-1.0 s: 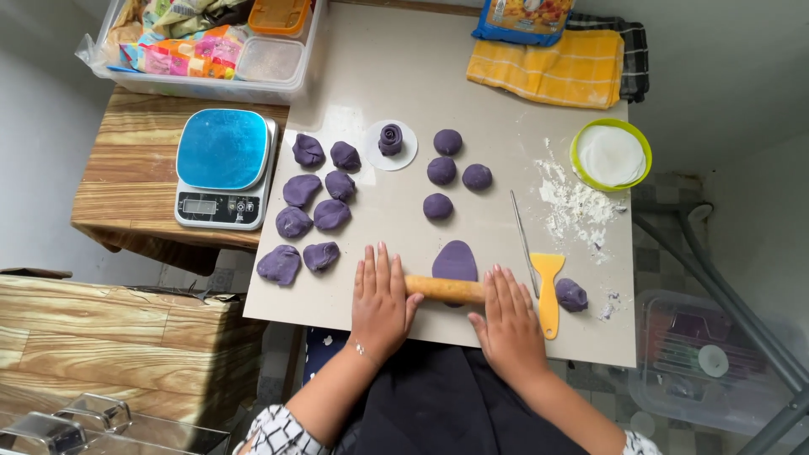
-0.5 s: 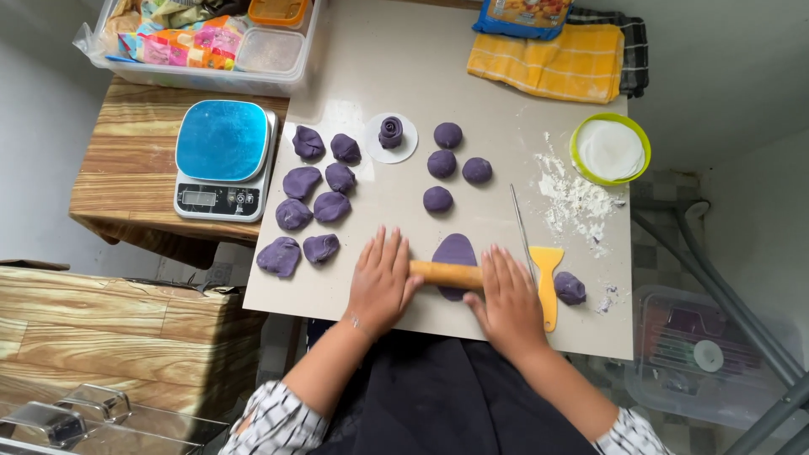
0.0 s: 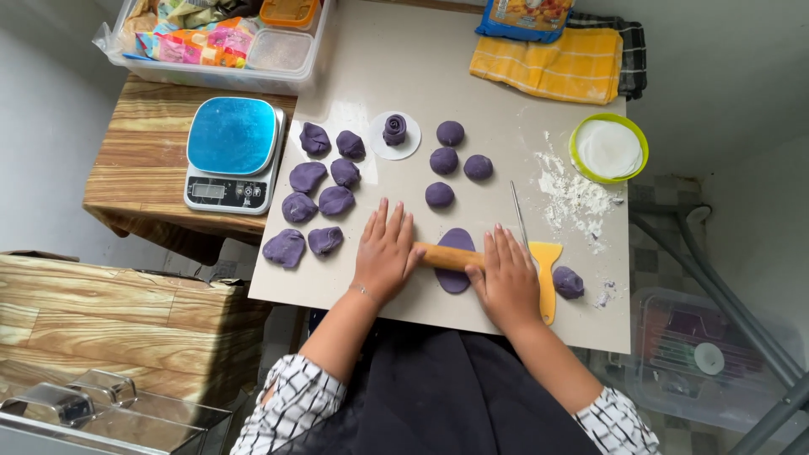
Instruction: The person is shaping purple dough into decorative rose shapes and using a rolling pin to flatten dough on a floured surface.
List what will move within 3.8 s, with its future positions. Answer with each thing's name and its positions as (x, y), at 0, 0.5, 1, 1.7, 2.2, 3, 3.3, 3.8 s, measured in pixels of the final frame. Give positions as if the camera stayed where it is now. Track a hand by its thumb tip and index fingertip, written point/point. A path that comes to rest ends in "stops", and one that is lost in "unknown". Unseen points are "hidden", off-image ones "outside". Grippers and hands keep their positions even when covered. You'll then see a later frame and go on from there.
wooden rolling pin: (449, 258) (444, 286) (450, 265) (454, 242) (449, 254) (448, 255) (452, 234) (448, 247)
left hand: (428, 249)/(409, 215) (418, 313)/(402, 266) (428, 268)/(408, 231) (434, 218)/(407, 189) (425, 253)/(404, 218) (425, 258)/(402, 222) (426, 209)/(404, 179) (424, 249)/(399, 211)
right hand: (465, 270)/(487, 235) (469, 339)/(479, 292) (470, 284)/(489, 242) (478, 230)/(497, 200) (474, 257)/(490, 223) (475, 258)/(493, 226) (481, 218)/(498, 192) (475, 246)/(494, 214)

